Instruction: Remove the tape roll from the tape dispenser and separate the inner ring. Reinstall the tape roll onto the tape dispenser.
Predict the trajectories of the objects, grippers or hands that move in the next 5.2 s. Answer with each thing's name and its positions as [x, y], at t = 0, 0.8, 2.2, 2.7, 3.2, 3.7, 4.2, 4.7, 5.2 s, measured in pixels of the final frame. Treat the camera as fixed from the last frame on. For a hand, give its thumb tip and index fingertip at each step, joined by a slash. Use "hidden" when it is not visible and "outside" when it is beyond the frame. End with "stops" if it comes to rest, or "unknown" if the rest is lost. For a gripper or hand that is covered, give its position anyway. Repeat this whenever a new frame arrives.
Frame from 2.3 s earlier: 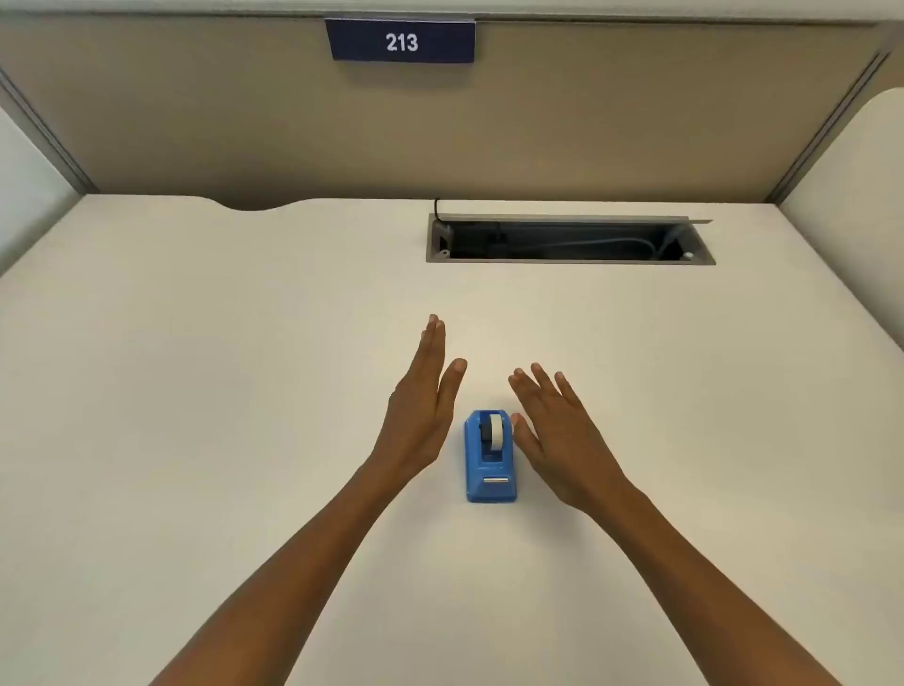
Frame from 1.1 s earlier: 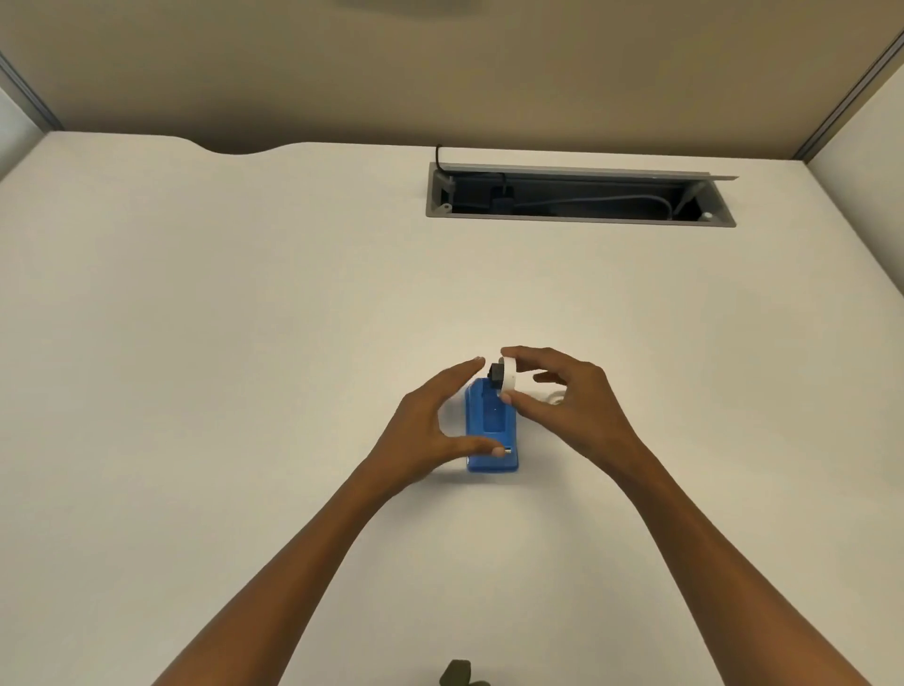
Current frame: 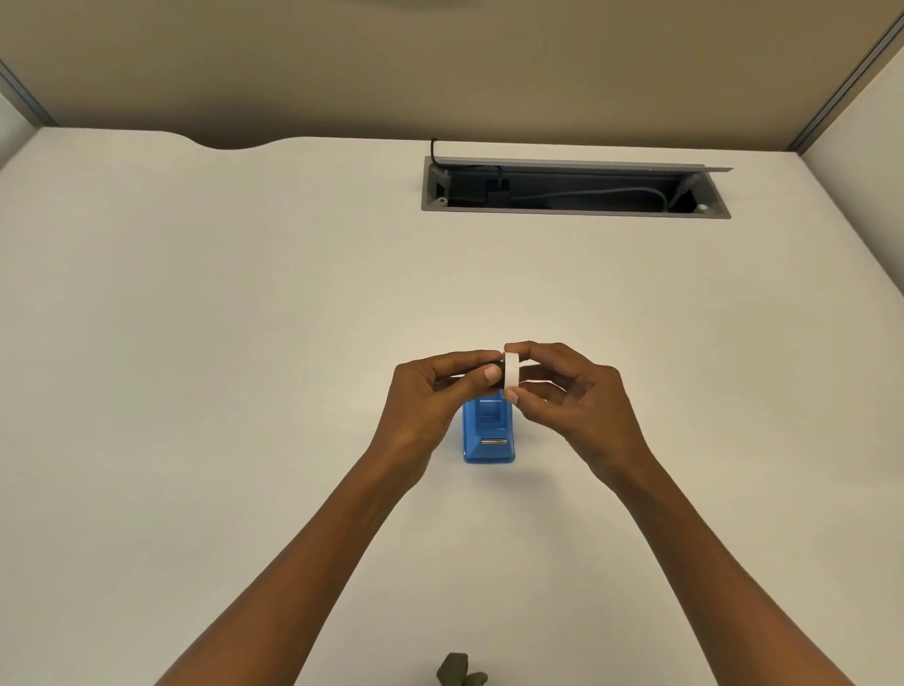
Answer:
white tape roll: [511, 371] [494, 318] [489, 326] stops
black inner spindle ring: [500, 375] [476, 370] [486, 377] [501, 376] [503, 377] [493, 385] [494, 376] [484, 390] [482, 386]
clear glossy tape roll: [553, 395] [553, 395] [560, 397] [542, 368] [511, 375] [501, 386] [500, 369] [490, 382] [491, 379]
left hand: [496, 368]/[502, 352] [467, 365]/[468, 352] [479, 374]/[480, 361] [496, 377]/[492, 360] [500, 376]/[497, 355] [493, 394]/[492, 369] [468, 397]/[459, 358] [472, 400]/[464, 362] [494, 410]/[485, 361]
right hand: [508, 393]/[505, 350] [489, 335]/[496, 301] [533, 395]/[568, 388] [534, 393]/[540, 344] [512, 408]/[511, 346] [503, 422]/[502, 360] [499, 397]/[502, 352] [489, 405]/[493, 361] [488, 396]/[488, 360]

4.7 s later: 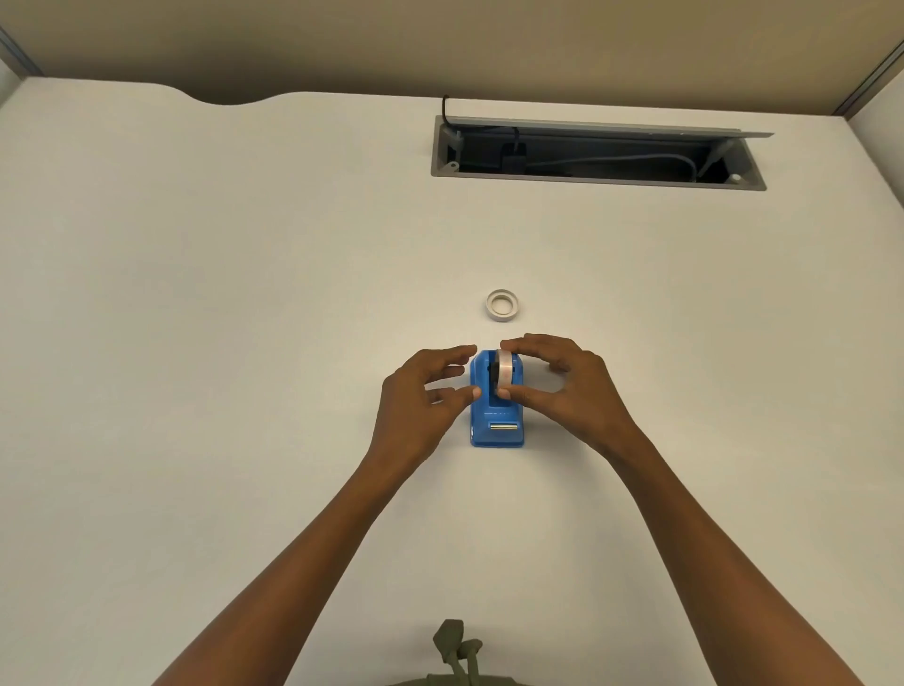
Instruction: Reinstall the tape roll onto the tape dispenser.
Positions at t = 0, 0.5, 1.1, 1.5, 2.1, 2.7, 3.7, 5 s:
left hand: [481, 384]/[475, 343] [504, 394]/[496, 341] [501, 382]/[499, 337] [502, 383]/[495, 341] [503, 385]/[483, 317] [504, 390]/[495, 350] stops
right hand: [499, 388]/[504, 342] [498, 379]/[499, 340] [521, 376]/[502, 358] [503, 376]/[498, 346] [497, 362]/[498, 352] [503, 342]/[501, 346] [500, 348]/[498, 348] [500, 375]/[503, 356]

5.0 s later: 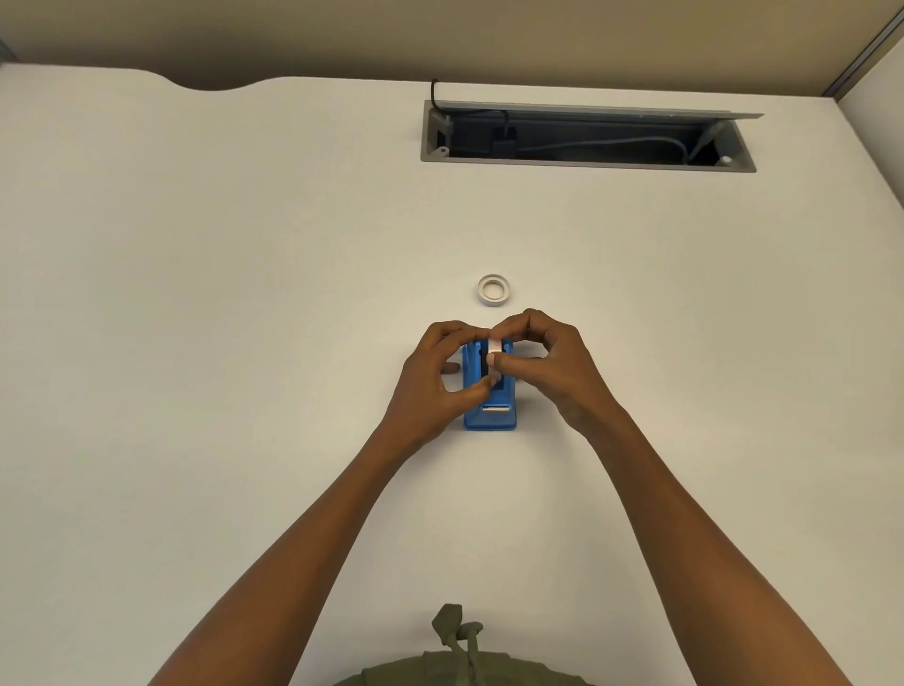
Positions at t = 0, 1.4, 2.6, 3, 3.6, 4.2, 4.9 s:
right hand: [491, 358]/[495, 339] [496, 359]/[490, 333] [492, 344]/[488, 333] [492, 332]/[491, 327] [488, 370]/[492, 345] [490, 363]/[494, 357] [486, 356]/[490, 343]

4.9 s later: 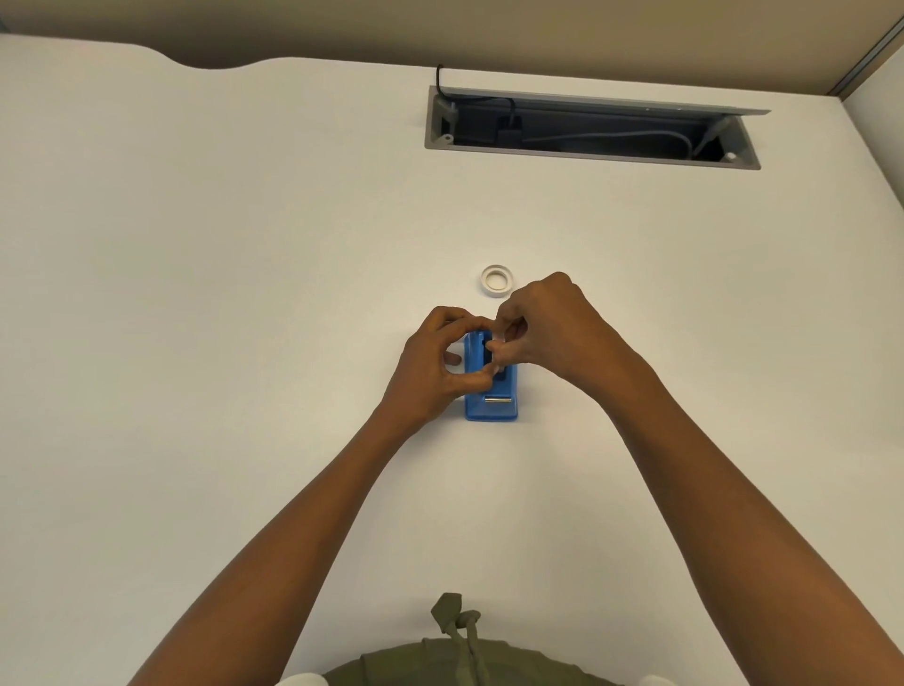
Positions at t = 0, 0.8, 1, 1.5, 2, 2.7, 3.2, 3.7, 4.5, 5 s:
right hand: [489, 346]/[493, 334] [495, 357]/[504, 345] [499, 336]/[496, 339] [491, 351]/[494, 337] [497, 345]/[496, 340] [497, 344]/[497, 339] [500, 321]/[498, 322] [489, 347]/[494, 335] [489, 355]/[496, 331] [497, 341]/[497, 335]

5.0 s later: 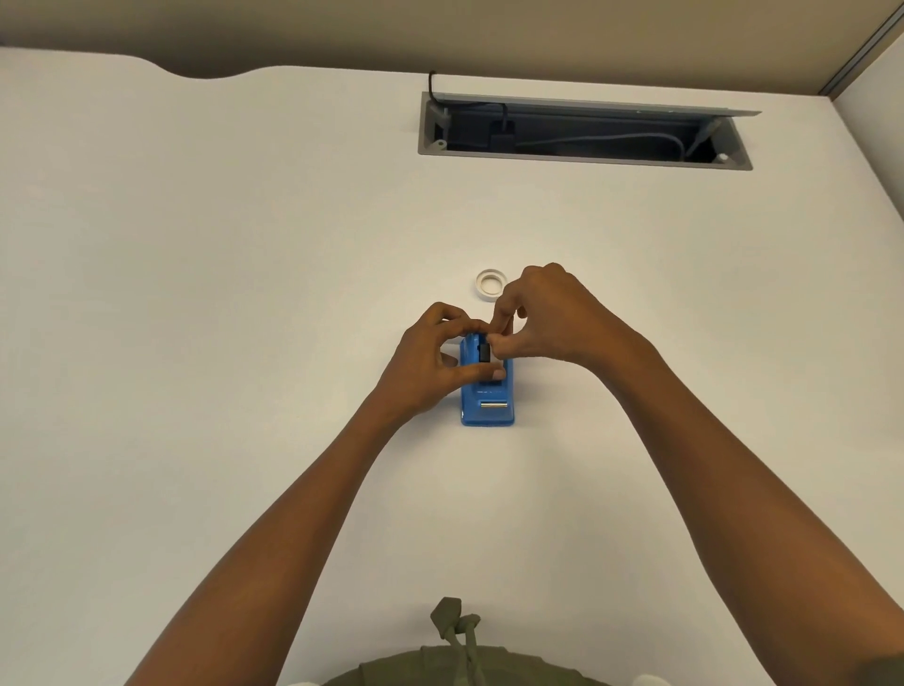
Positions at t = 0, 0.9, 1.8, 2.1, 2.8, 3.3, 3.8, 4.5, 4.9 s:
left hand: [500, 367]/[487, 328] [499, 366]/[486, 327] [501, 369]/[489, 328] [500, 368]/[488, 329] [502, 409]/[484, 305] [486, 429]/[482, 324] [487, 427]/[481, 327] [487, 427]/[482, 326] [486, 428]/[472, 319]
right hand: [493, 346]/[492, 340] [493, 326]/[490, 328] [496, 340]/[498, 345] [496, 322]/[492, 322] [493, 350]/[495, 346] [504, 370]/[509, 386] [505, 393]/[504, 405] [499, 410]/[503, 413] [512, 408]/[501, 411]

